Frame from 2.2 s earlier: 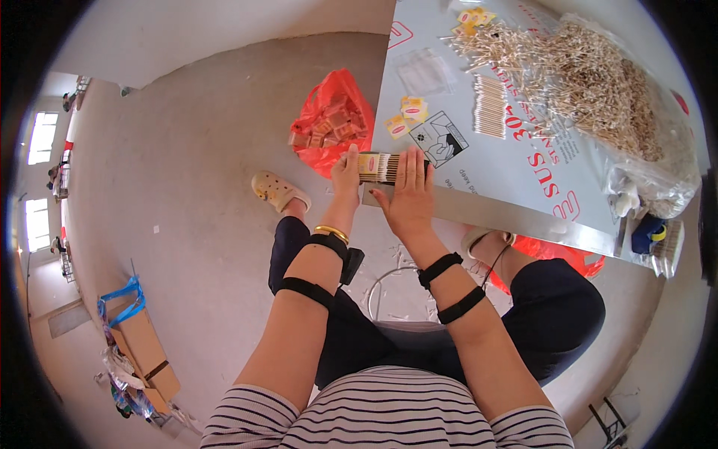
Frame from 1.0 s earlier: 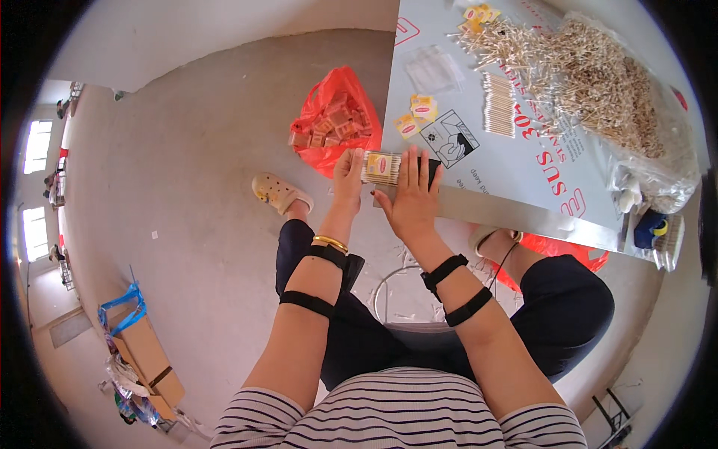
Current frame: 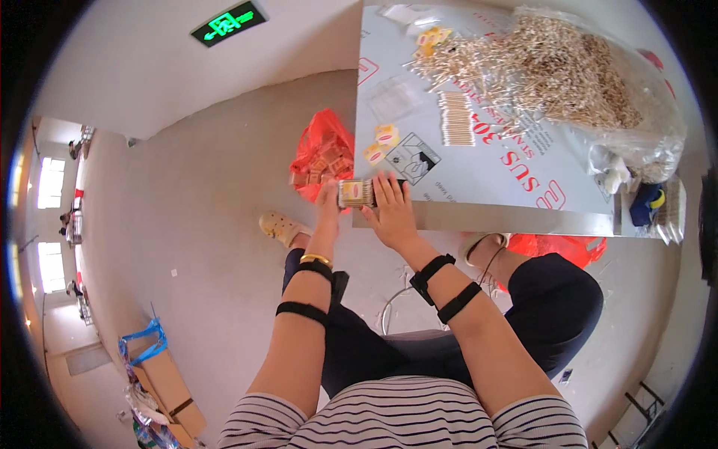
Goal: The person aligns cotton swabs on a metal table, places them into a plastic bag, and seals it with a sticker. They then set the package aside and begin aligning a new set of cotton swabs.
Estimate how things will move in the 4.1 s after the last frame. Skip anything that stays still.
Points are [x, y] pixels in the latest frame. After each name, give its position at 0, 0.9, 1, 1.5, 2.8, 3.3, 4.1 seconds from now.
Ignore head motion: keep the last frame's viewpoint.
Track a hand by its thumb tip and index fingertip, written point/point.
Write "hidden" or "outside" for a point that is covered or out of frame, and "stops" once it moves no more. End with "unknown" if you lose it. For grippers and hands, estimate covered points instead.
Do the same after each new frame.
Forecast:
left hand: [321, 177]/[329, 180] [438, 160]/[436, 136] [440, 161]/[440, 137] [439, 163]/[440, 140] [443, 161]/[438, 129] [442, 165]/[436, 132] unknown

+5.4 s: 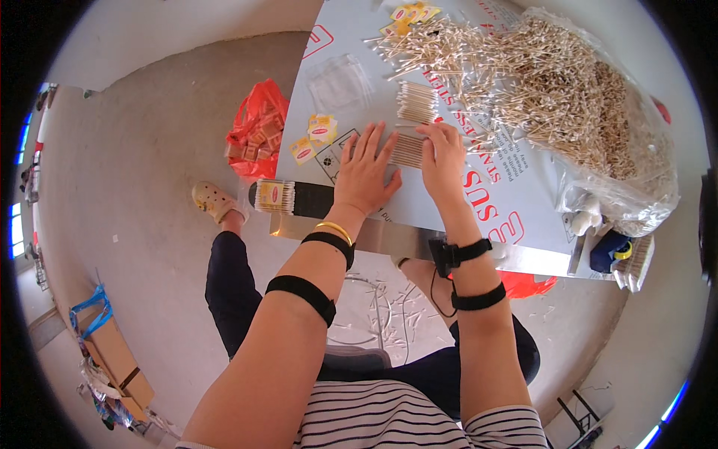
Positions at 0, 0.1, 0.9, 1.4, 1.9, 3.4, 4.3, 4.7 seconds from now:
bunch of aligned cotton swabs: [407, 150] [409, 153] [403, 151] [402, 148] [401, 149] [403, 149] [402, 154] [328, 190]
left hand: [396, 171]/[395, 131] [396, 171]/[394, 132] [389, 166]/[387, 128] [381, 163]/[378, 126] [385, 166]/[383, 139] [388, 169]/[382, 150] [307, 185]/[303, 162] [239, 189]/[231, 178]
right hand: [424, 142]/[420, 131] [425, 152]/[426, 133] [395, 166]/[422, 134] [393, 163]/[420, 131] [392, 163]/[419, 131] [392, 164]/[421, 130] [391, 171]/[415, 135] [328, 209]/[345, 168]

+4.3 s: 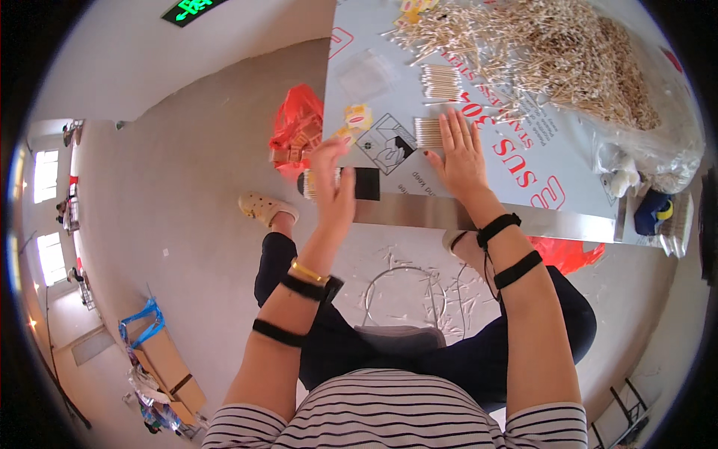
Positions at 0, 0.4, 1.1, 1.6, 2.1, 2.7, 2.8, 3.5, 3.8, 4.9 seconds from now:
clear plastic swab bag with yellow label: [311, 184] [311, 184] [324, 182] [325, 180] [316, 182] [319, 182] [319, 182] [318, 181] [313, 178] [313, 178]
bunch of aligned cotton swabs: [433, 132] [368, 174] [346, 181] [343, 179] [343, 181] [334, 181] [334, 181] hidden hidden hidden
left hand: [346, 170]/[340, 148] [283, 185]/[275, 176] [309, 158]/[326, 164] [307, 156]/[316, 171] [299, 163]/[313, 171] [301, 164]/[315, 168] [301, 164]/[315, 168] [294, 164]/[310, 167] [314, 155]/[305, 145] [420, 116]/[426, 92]
right hand: [425, 150]/[441, 113] [371, 193]/[381, 151] [347, 201]/[363, 159] [330, 199]/[351, 161] [342, 204]/[360, 162] [327, 203]/[346, 163] [326, 203]/[347, 163] [338, 192]/[355, 160] [426, 139]/[438, 113] [434, 127]/[439, 99]

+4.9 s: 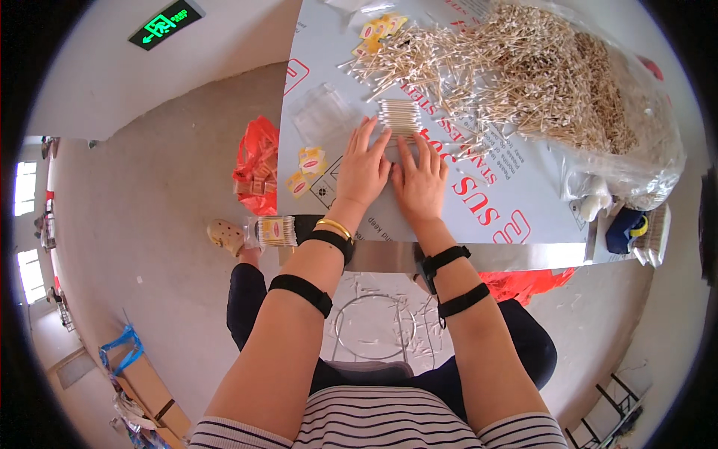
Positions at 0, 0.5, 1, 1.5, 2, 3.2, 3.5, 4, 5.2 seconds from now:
right hand: [397, 167]/[403, 138] [406, 151]/[403, 128] [404, 142]/[402, 124] [406, 135]/[402, 119] [407, 125]/[401, 115] [430, 127]/[420, 114] [426, 139]/[425, 115] [414, 147]/[419, 117] [416, 136]/[418, 108]

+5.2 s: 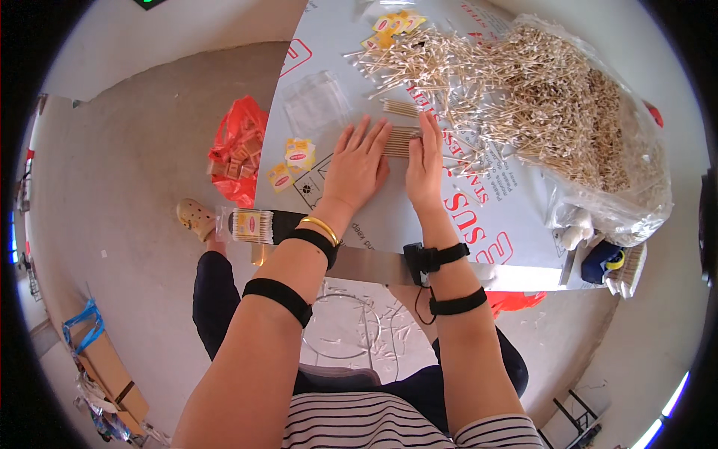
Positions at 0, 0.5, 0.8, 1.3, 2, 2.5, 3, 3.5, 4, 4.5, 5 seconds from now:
left hand: [380, 157]/[388, 124] [380, 157]/[389, 126] [381, 155]/[383, 122] [388, 169]/[367, 127] [389, 166]/[369, 123] [387, 163]/[366, 122] [393, 175]/[370, 130] [384, 169]/[366, 129] [386, 171]/[380, 136] [384, 172]/[378, 133] [384, 139]/[384, 117]
right hand: [413, 142]/[420, 113] [399, 152]/[411, 122] [385, 154]/[408, 121] [382, 154]/[406, 121] [380, 154]/[401, 121] [376, 156]/[400, 120] unknown

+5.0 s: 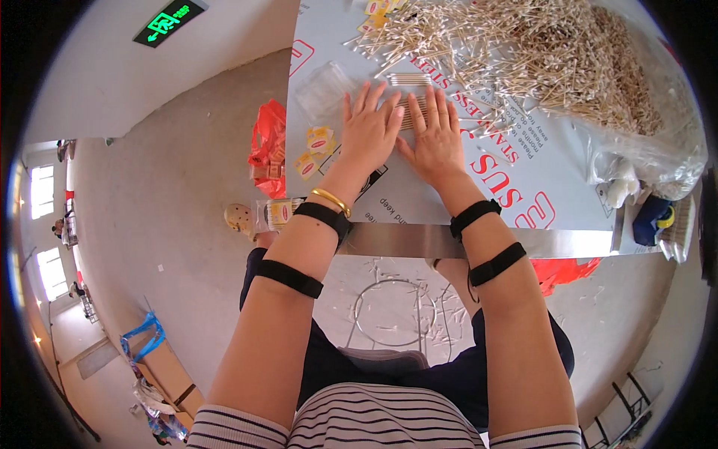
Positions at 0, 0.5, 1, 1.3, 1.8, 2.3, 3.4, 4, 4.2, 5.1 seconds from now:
bunch of aligned cotton swabs: [409, 112] [409, 118] [413, 112] [412, 115] [411, 116] [410, 122] [414, 123] [396, 124] [399, 125] [414, 128]
left hand: [400, 114]/[398, 93] [347, 156]/[358, 135] [345, 265]/[357, 246] [354, 278]/[368, 262] [385, 179]/[376, 149] [403, 146]/[389, 116] [406, 147]/[394, 119] [388, 144]/[377, 113] [386, 146]/[376, 114] [410, 147]/[398, 108]
right hand: [396, 136]/[412, 93] [397, 134]/[412, 92] [399, 132]/[415, 90] [399, 136]/[413, 92] [422, 109]/[406, 102] [423, 119]/[403, 110] [414, 108]/[415, 104] [386, 137]/[389, 90] [390, 152]/[393, 105] [451, 152]/[453, 114]

